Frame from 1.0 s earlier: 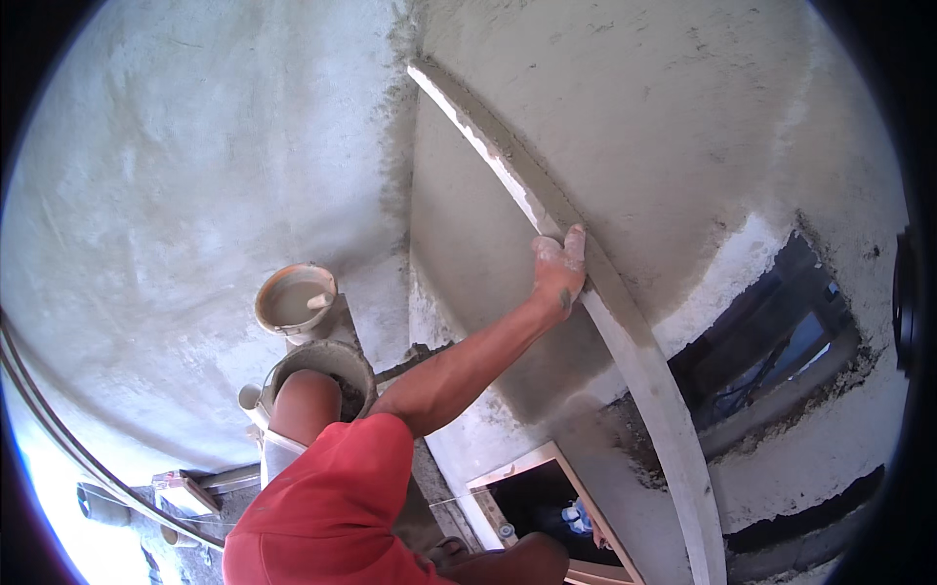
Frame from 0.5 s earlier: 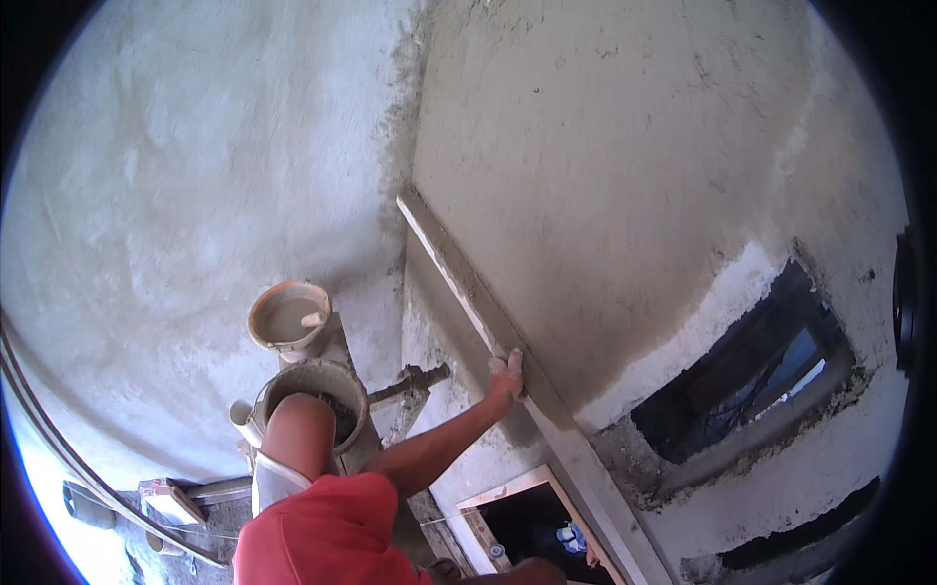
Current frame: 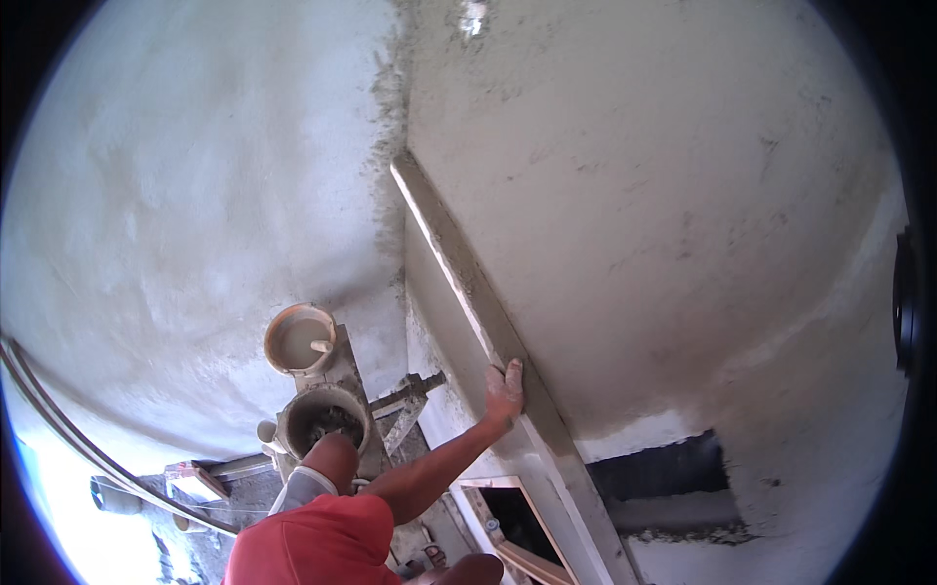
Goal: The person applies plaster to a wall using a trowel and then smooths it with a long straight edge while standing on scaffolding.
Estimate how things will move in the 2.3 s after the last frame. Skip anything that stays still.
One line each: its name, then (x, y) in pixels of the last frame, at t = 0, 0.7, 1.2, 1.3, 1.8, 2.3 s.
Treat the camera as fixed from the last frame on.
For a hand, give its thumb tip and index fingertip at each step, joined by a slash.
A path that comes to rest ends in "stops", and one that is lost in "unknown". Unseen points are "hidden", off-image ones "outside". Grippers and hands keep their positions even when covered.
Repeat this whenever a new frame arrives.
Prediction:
long plaster-covered straight edge: (527, 398) (604, 362) (531, 415) (533, 428) (555, 416) (674, 337)
left hand: (516, 363)/(509, 371) (617, 273)/(592, 297) (527, 348)/(517, 368) (523, 361)/(518, 381) (529, 331)/(525, 352) (677, 158)/(649, 206)

